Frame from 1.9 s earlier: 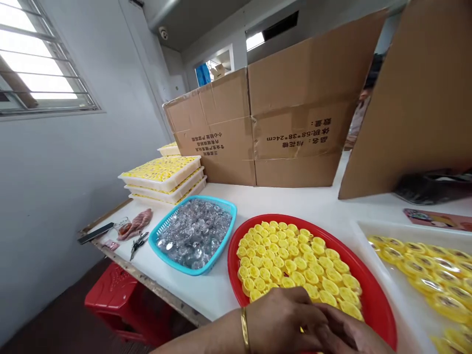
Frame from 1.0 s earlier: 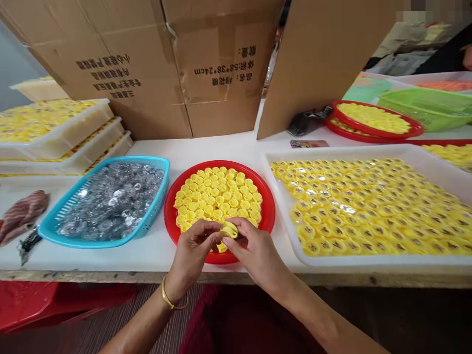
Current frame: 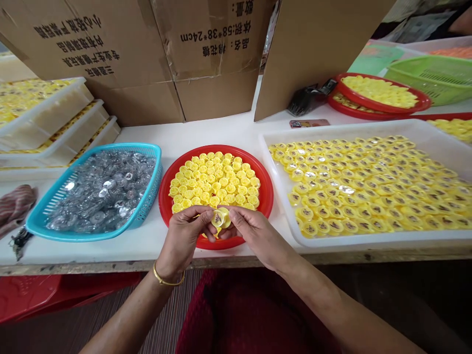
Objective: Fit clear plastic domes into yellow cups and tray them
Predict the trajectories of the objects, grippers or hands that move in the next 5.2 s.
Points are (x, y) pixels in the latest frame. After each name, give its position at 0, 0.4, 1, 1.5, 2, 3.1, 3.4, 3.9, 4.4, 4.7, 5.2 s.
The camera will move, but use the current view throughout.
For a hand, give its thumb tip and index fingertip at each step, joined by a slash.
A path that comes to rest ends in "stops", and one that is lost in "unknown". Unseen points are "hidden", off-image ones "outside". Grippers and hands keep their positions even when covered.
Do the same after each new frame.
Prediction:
yellow plastic cup: (221, 218) (226, 213) (237, 216) (245, 219) (243, 216) (259, 222) (305, 184) hidden hidden hidden hidden
left hand: (215, 212)/(216, 215) (224, 213)/(221, 215) (229, 221)/(228, 222) (236, 224)/(235, 217) (235, 222)/(234, 218) (248, 212)/(243, 216) (230, 213)/(227, 217) (236, 229)/(229, 240) (237, 232)/(232, 237) stops
right hand: (226, 209)/(213, 211) (223, 218)/(216, 208) (235, 220)/(226, 207) (247, 225)/(240, 206) (242, 224)/(238, 204) (264, 209)/(256, 204) (307, 178)/(300, 173) (298, 204)/(291, 201) (297, 202)/(287, 198) (296, 204)/(287, 198) (296, 205)/(293, 203)

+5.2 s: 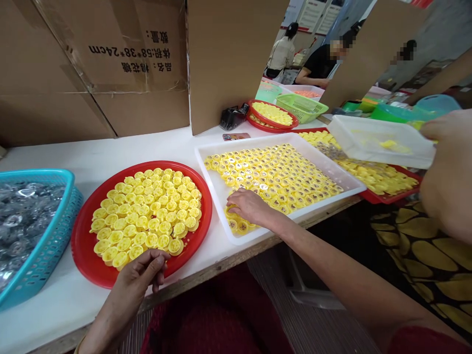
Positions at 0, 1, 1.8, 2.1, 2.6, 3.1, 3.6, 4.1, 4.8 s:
right hand: (229, 209)/(227, 208) (240, 208)/(232, 201) unknown

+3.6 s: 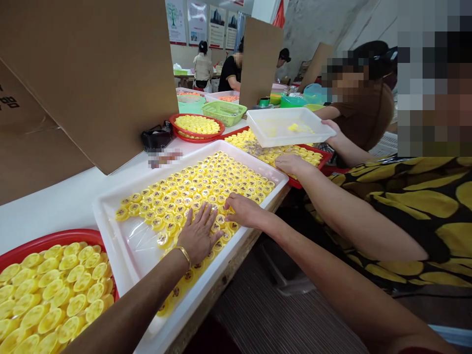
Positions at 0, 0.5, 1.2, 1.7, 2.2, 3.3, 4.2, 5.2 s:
left hand: (223, 231)/(218, 210) (210, 221)/(205, 202) (103, 225)/(107, 208) (75, 245)/(88, 222) (70, 258)/(82, 233) (123, 217)/(130, 214) (94, 248)/(105, 240) unknown
right hand: (226, 219)/(226, 210) (221, 215)/(221, 209) (151, 253)/(147, 236) (149, 247)/(146, 228) (132, 232)/(130, 216) (129, 208)/(119, 203) (138, 219)/(126, 208) outside

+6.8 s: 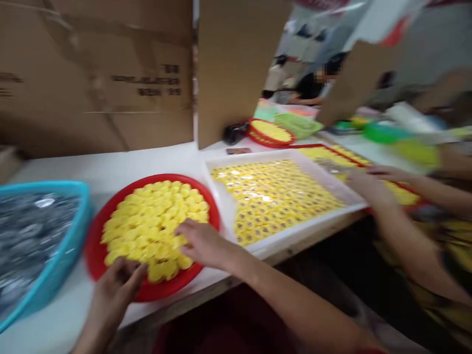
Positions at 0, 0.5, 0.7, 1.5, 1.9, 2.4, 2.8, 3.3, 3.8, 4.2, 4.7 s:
yellow plastic cup: hidden (193, 240) (193, 238) (178, 239) (186, 237) (186, 234) (183, 239) (181, 233) (177, 238) (179, 245) (179, 241)
left hand: (150, 263)/(133, 276) (145, 263)/(127, 277) (146, 262)/(130, 275) (156, 243)/(162, 250) (169, 250)/(172, 248) (166, 238)/(172, 228) (169, 236)/(170, 227) (174, 242)/(177, 232) (176, 245)/(177, 237) (178, 248)/(179, 241) (173, 247)/(172, 229)
right hand: (181, 246)/(174, 238) (196, 243)/(187, 237) (194, 242)/(188, 236) (175, 246)/(178, 234) (183, 241)/(186, 229) (183, 240)/(184, 227) (176, 246)/(182, 232) (181, 240)/(177, 225) (180, 244)/(169, 228) (183, 246)/(167, 230) (184, 236)/(179, 233)

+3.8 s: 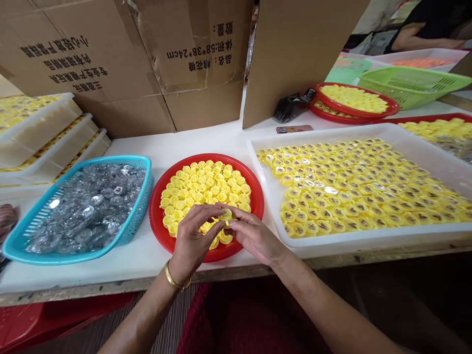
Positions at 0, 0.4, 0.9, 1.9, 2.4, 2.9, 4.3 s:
left hand: (224, 222)/(226, 215) (226, 225)/(227, 218) (221, 223)/(221, 206) (214, 222)/(208, 216) (224, 225)/(220, 211) (221, 225)/(223, 212) (220, 219)/(213, 199)
right hand: (228, 221)/(218, 204) (230, 224)/(215, 206) (232, 215)/(226, 210) (230, 206)/(219, 214) (229, 205)/(223, 216) (230, 206)/(225, 218) (230, 205)/(223, 212)

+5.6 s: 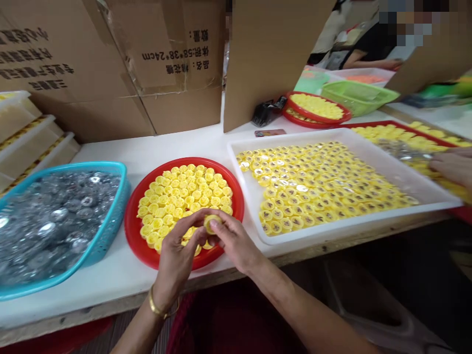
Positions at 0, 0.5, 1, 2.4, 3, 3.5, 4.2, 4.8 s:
yellow plastic cup: (212, 224) (268, 184) hidden hidden hidden hidden hidden hidden
yellow plastic cup: hidden hidden hidden (219, 227) (220, 221) (225, 226) (216, 222) (226, 219)
clear plastic dome: (212, 222) (268, 183) hidden hidden hidden hidden hidden hidden
left hand: (205, 226)/(207, 213) (206, 217)/(207, 212) (203, 234)/(205, 233) (192, 238)/(200, 235) (221, 224)/(221, 225) (216, 222)/(222, 224) (204, 220)/(207, 220) (215, 221)/(218, 222)
right hand: (210, 219)/(202, 210) (264, 180)/(262, 176) (246, 180)/(247, 174) (220, 230)/(219, 219) (226, 227)/(223, 221) (222, 227)/(223, 221) (211, 225)/(214, 217) (226, 222)/(227, 218)

